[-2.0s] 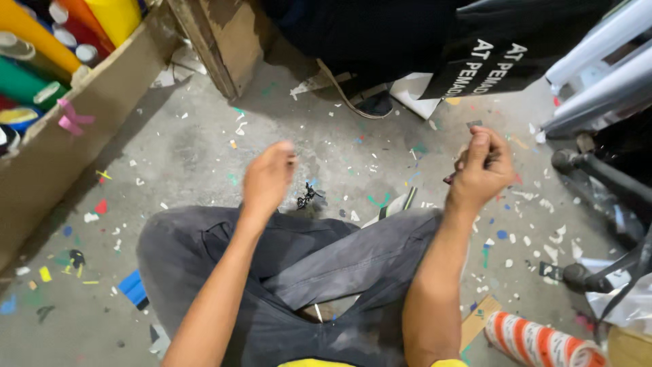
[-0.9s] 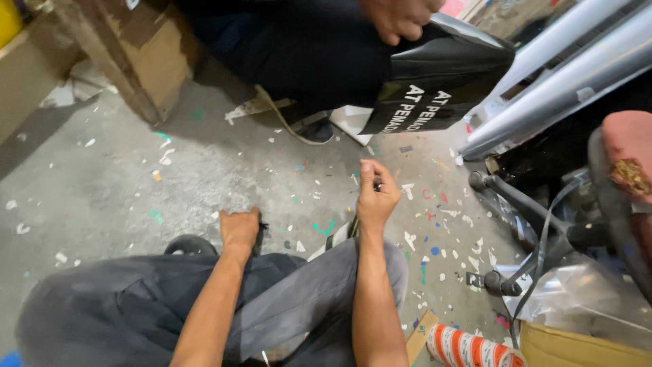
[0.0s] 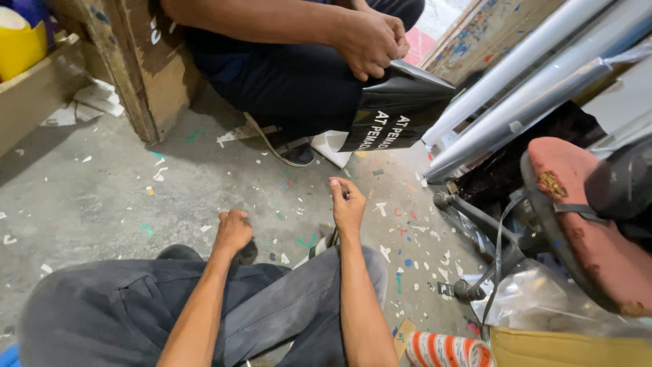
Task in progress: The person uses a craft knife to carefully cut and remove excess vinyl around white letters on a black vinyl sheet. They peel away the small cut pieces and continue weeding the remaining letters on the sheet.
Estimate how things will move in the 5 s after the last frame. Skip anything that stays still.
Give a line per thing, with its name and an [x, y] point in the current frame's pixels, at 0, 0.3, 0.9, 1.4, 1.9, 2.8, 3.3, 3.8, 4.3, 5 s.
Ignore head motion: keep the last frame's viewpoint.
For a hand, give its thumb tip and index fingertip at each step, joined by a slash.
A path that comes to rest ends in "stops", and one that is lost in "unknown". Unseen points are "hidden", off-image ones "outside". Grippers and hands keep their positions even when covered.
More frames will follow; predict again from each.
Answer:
black vinyl sheet with white letters: [397, 108] [397, 108] [397, 108] [397, 108] [415, 127] [410, 136] [400, 142] [403, 134] [400, 128] [399, 129]
purple craft knife: [345, 194] [347, 194] [405, 189] [418, 160] [445, 183] [441, 185] [437, 183] [435, 190] [432, 197] [435, 201]
crumpled wad of black vinyl scraps: [248, 221] [251, 230] [255, 222] [296, 219] [284, 242] [276, 244] [264, 251] [281, 237] [284, 236] [288, 236]
left hand: [246, 223]/[245, 212] [244, 211]/[248, 220] [233, 212]/[239, 220] [268, 227]/[268, 224] [260, 246]/[258, 251] [258, 255]/[259, 247] [249, 252]/[244, 257] [267, 243]/[259, 255] [264, 251]/[267, 244] [265, 243]/[265, 249]
right hand: [332, 178]/[331, 177] [334, 179]/[334, 176] [438, 163]/[435, 164] [417, 148]/[410, 157] [436, 167]/[432, 187] [429, 173]/[432, 195] [427, 169]/[416, 161] [423, 175]/[413, 167] [419, 181]/[411, 175] [419, 185]/[413, 178]

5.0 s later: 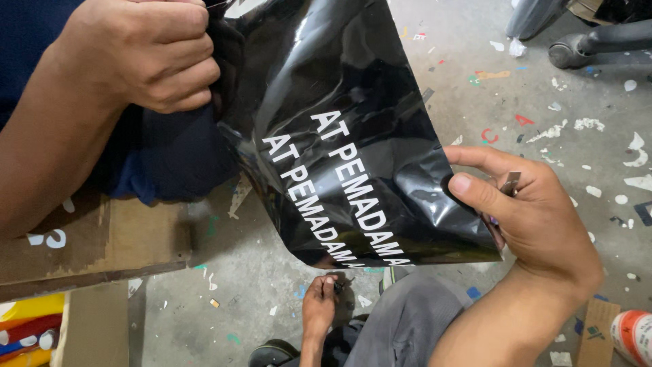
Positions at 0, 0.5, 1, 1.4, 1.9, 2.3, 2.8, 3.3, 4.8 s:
black vinyl sheet with white letters: [341, 133] [337, 134] [336, 133] [336, 131] [352, 119] [347, 119] [338, 132] [338, 124] [334, 132]
purple craft knife: [506, 191] [505, 189] [504, 191] [504, 190] [526, 181] [530, 174] [540, 178] [537, 169] [521, 177]
crumpled wad of black vinyl scraps: [337, 284] [336, 286] [332, 284] [330, 284] [325, 280] [321, 278] [315, 272] [321, 265] [325, 267]
left hand: [330, 280]/[336, 281] [332, 280]/[337, 282] [330, 274]/[337, 288] [338, 279]/[338, 274] [335, 273]/[327, 272] [333, 265]/[329, 275] [324, 269]/[318, 257] [331, 263]/[326, 254] [331, 262]/[330, 261]
right hand: [454, 181]/[441, 157] [453, 182]/[442, 155] [454, 183]/[442, 157] [457, 182]/[446, 155] [474, 174]/[456, 150] [477, 171]/[462, 143] [477, 174]/[459, 143] [477, 169]/[461, 135] [466, 176]/[451, 146]

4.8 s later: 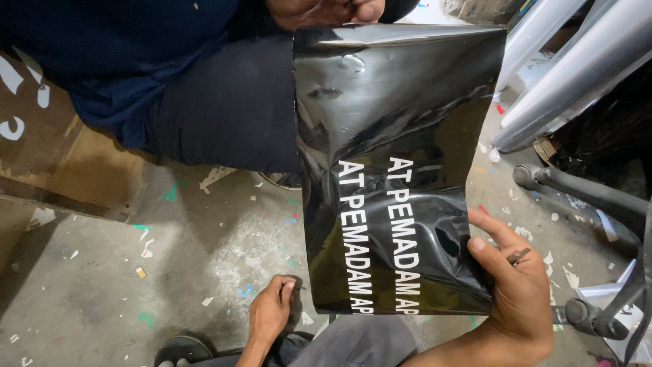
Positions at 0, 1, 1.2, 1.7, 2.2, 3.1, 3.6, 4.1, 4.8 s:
black vinyl sheet with white letters: [392, 168] [380, 168] [381, 167] [374, 177] [362, 160] [382, 151] [381, 151] [382, 147] [386, 148]
purple craft knife: [517, 258] [498, 258] [496, 255] [473, 251] [517, 285] [477, 228] [463, 217] [446, 208] [444, 203]
crumpled wad of black vinyl scraps: [288, 286] [285, 292] [279, 290] [353, 288] stops
left hand: [292, 283]/[290, 282] [288, 286]/[286, 285] [285, 292]/[275, 265] [235, 236]/[310, 181] [209, 217]/[282, 183] [284, 198]/[333, 180] [242, 215]/[322, 186] [245, 210]/[333, 184] [245, 211]/[329, 190]
right hand: [474, 243]/[464, 215] [463, 241]/[447, 220] [462, 240]/[447, 221] [447, 236]/[441, 225] [530, 239]/[559, 234] [459, 202]/[465, 193] [441, 209]/[461, 192] [426, 199]/[441, 178] [431, 193]/[446, 175]

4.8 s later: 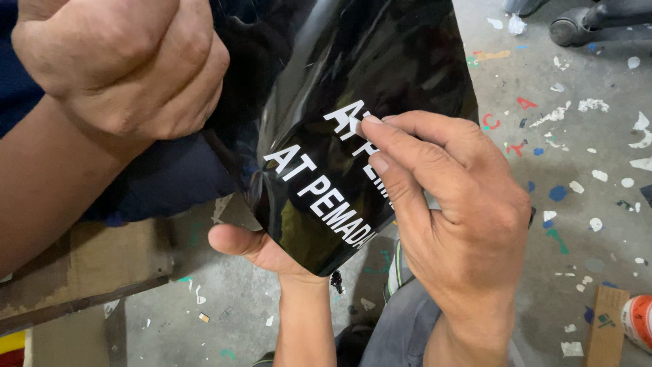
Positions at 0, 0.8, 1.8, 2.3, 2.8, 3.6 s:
purple craft knife: [392, 155] [402, 162] [400, 155] [399, 149] [391, 133] [391, 140]
left hand: [212, 239]/[285, 180] [212, 240]/[292, 174] [216, 224]/[292, 167] [232, 205]/[294, 157] [234, 200]/[293, 155] [240, 200]/[306, 157]

